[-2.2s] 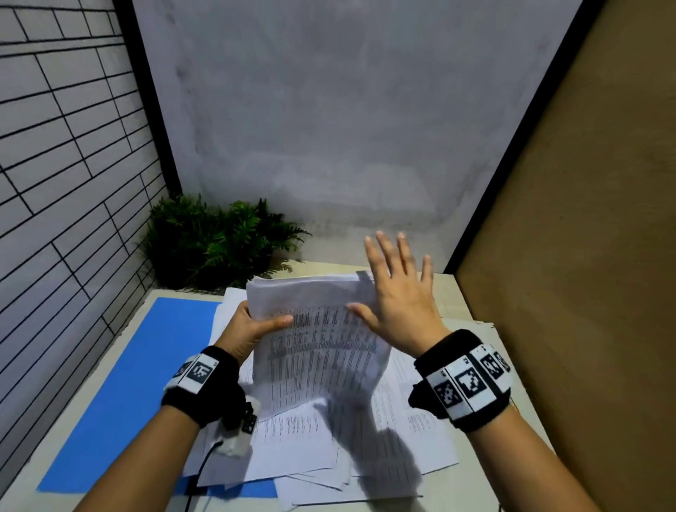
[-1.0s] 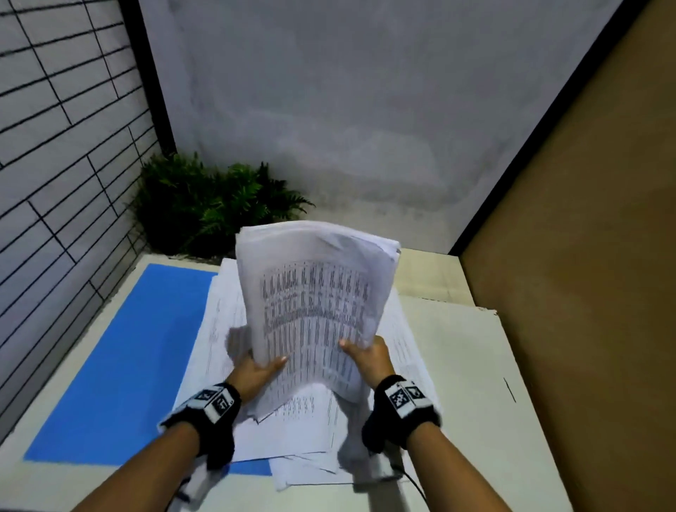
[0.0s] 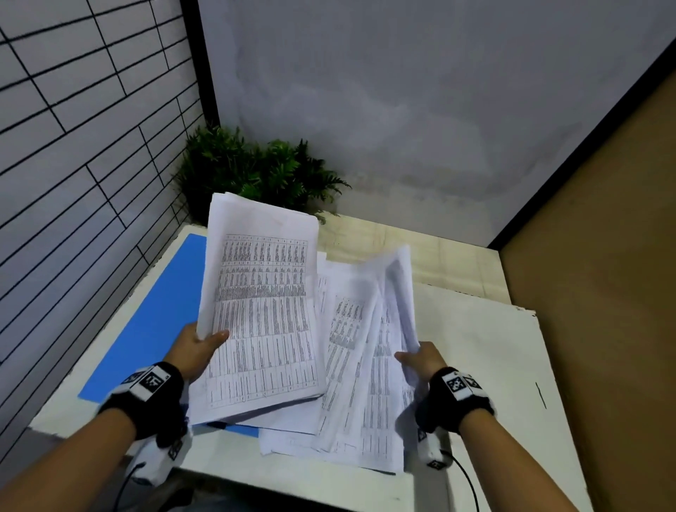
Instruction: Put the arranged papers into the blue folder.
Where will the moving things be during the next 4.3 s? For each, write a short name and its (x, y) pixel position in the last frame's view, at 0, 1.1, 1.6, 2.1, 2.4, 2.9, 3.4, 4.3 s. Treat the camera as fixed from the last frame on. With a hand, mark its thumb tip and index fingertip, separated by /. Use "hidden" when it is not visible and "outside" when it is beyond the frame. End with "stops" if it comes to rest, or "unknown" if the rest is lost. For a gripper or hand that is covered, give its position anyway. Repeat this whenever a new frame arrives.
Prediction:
stack of printed papers: (261, 308) (373, 301) (374, 329) (375, 314) (382, 318) (383, 319) (382, 325) (389, 316)
loose printed sheets: (364, 359) (520, 247) (629, 230) hidden (500, 289) hidden hidden hidden
right hand: (398, 353)/(405, 359) (454, 305)/(456, 285) (447, 292)/(435, 285) (429, 311)/(441, 282) (423, 308)/(431, 281) (424, 235)/(504, 154) (382, 292)/(392, 224) (418, 341)/(420, 343)

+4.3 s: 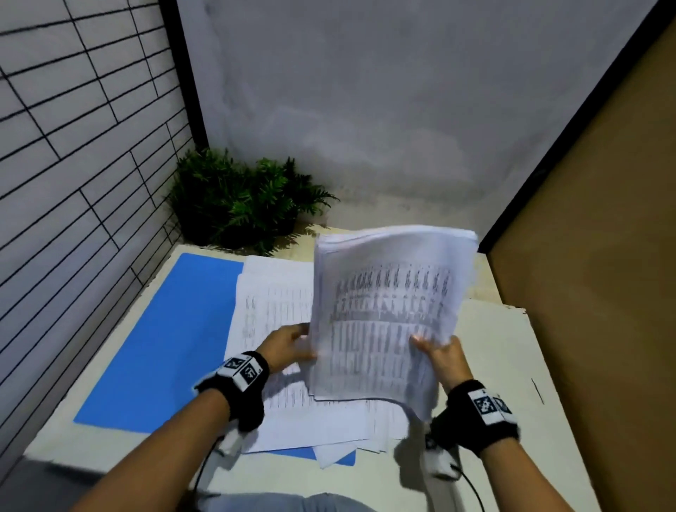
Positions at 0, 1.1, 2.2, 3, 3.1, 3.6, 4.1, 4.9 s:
stack of printed papers: (382, 319) (439, 320) (376, 295) (360, 262) (359, 238) (343, 299) (352, 308) (346, 310)
loose printed sheets: (290, 359) (309, 345) (325, 280) hidden hidden hidden hidden hidden
left hand: (317, 352)/(318, 337) (266, 329)/(260, 327) (271, 291)/(271, 282) (318, 284)/(307, 268) (311, 277)/(307, 264) (305, 280)/(296, 264) (312, 308)/(311, 266) (316, 306)/(309, 268)
right hand: (412, 341)/(415, 343) (465, 341)/(470, 346) (452, 297)/(440, 300) (418, 296)/(421, 282) (413, 287)/(423, 276) (407, 289)/(416, 276) (395, 299)/(406, 276) (410, 248)/(440, 204)

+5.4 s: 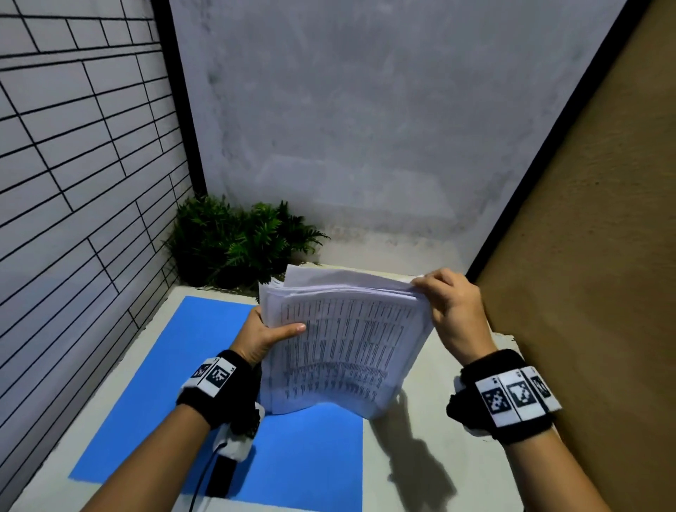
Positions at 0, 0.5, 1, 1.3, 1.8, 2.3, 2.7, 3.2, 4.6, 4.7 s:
left hand: (309, 331)/(301, 302) (314, 331)/(305, 298) (308, 326)/(297, 313) (317, 330)/(299, 314) (313, 335)/(296, 306) (272, 303)/(271, 296) (283, 316)/(280, 312) (281, 300)/(275, 278) (310, 335)/(299, 309) (310, 331)/(295, 306)
right hand: (417, 291)/(409, 283) (301, 318)/(306, 257) (397, 305)/(404, 304) (380, 335)/(387, 320) (388, 331)/(395, 316) (399, 325)/(404, 319) (391, 332)/(395, 325) (395, 334)/(398, 326) (273, 322)/(272, 255) (293, 312)/(292, 261)

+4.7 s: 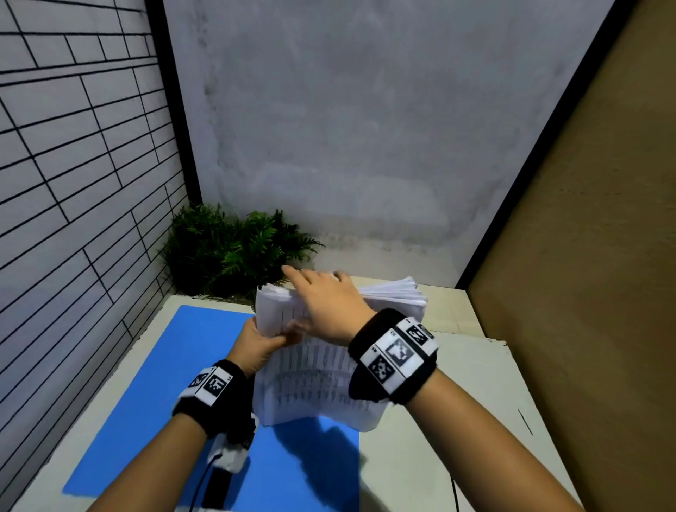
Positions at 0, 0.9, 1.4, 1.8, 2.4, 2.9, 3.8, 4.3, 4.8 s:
stack of printed papers: (330, 354) (330, 351) (341, 357) (333, 359) (325, 351) (333, 370) (338, 374) (342, 373) (337, 376)
left hand: (306, 339)/(291, 315) (276, 292)/(280, 306) (279, 304)/(286, 285) (308, 302)/(305, 320) (240, 298)/(249, 308) (315, 335)/(313, 334) (304, 363)/(300, 320) (311, 358)/(304, 319) (309, 363)/(302, 321)
right hand: (290, 320)/(288, 270) (384, 319)/(381, 319) (377, 328)/(384, 327) (347, 332)/(364, 331) (404, 338)/(407, 335) (361, 320)/(360, 322) (382, 355)/(389, 337) (387, 339)/(388, 314) (383, 341)/(388, 300)

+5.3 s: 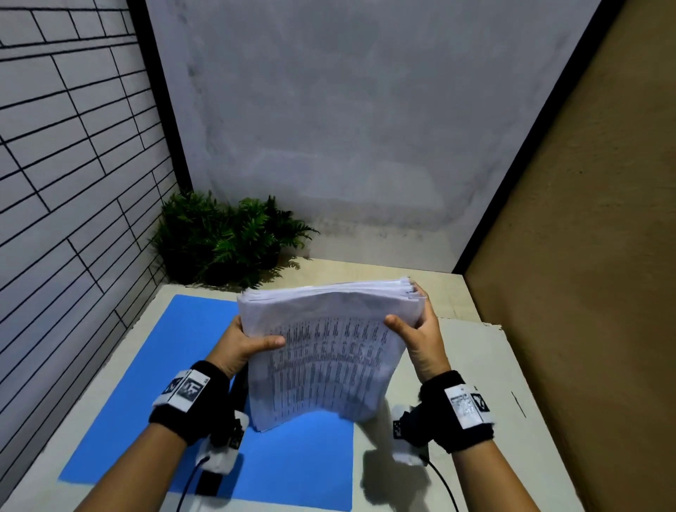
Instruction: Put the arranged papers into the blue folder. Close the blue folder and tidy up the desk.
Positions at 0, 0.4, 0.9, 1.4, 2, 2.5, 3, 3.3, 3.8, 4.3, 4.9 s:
stack of printed papers: (324, 354) (322, 354) (322, 359) (321, 359) (320, 357) (323, 354) (329, 346) (330, 347) (330, 334) (306, 400) (295, 390)
blue folder with black spine: (235, 391) (235, 391) (235, 391) (235, 391) (235, 391) (235, 391) (235, 391) (235, 391) (235, 391) (235, 391) (214, 376)
left hand: (287, 349)/(284, 312) (286, 354)/(283, 310) (285, 358)/(284, 313) (283, 341)/(279, 309) (276, 324)/(276, 303) (283, 331)/(278, 296) (296, 343)/(297, 298) (296, 331)/(291, 298) (292, 345)/(289, 340) (179, 408)/(151, 384) (143, 437)/(94, 420)
right hand: (381, 324)/(395, 278) (388, 325)/(405, 273) (437, 308)/(434, 292) (360, 307)/(383, 256) (390, 310)/(397, 316) (362, 334)/(375, 312) (375, 325)/(381, 280) (372, 317)/(382, 299) (357, 358)/(365, 354) (339, 410)/(348, 404) (322, 400)/(343, 394)

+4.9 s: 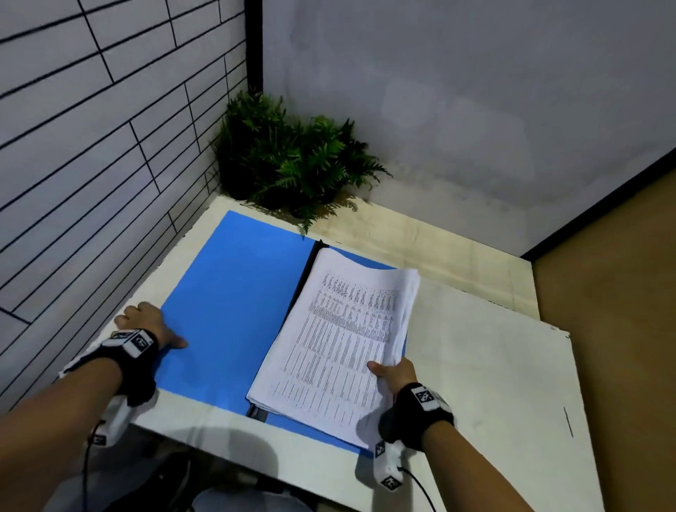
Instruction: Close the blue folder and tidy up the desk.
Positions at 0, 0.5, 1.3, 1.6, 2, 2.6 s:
blue folder with black spine: (280, 327) (321, 358) (352, 340) (355, 345) (395, 352) (461, 389)
left hand: (187, 349)/(142, 319) (289, 313)/(302, 299) (316, 348)/(287, 320) (315, 352)/(289, 317) (347, 367)/(334, 325) (415, 403)/(400, 371)
right hand: (366, 363)/(386, 360) (389, 363)/(405, 346) (393, 371)/(402, 365) (395, 369)/(403, 376) (444, 388)/(443, 383) (512, 423)/(519, 424)

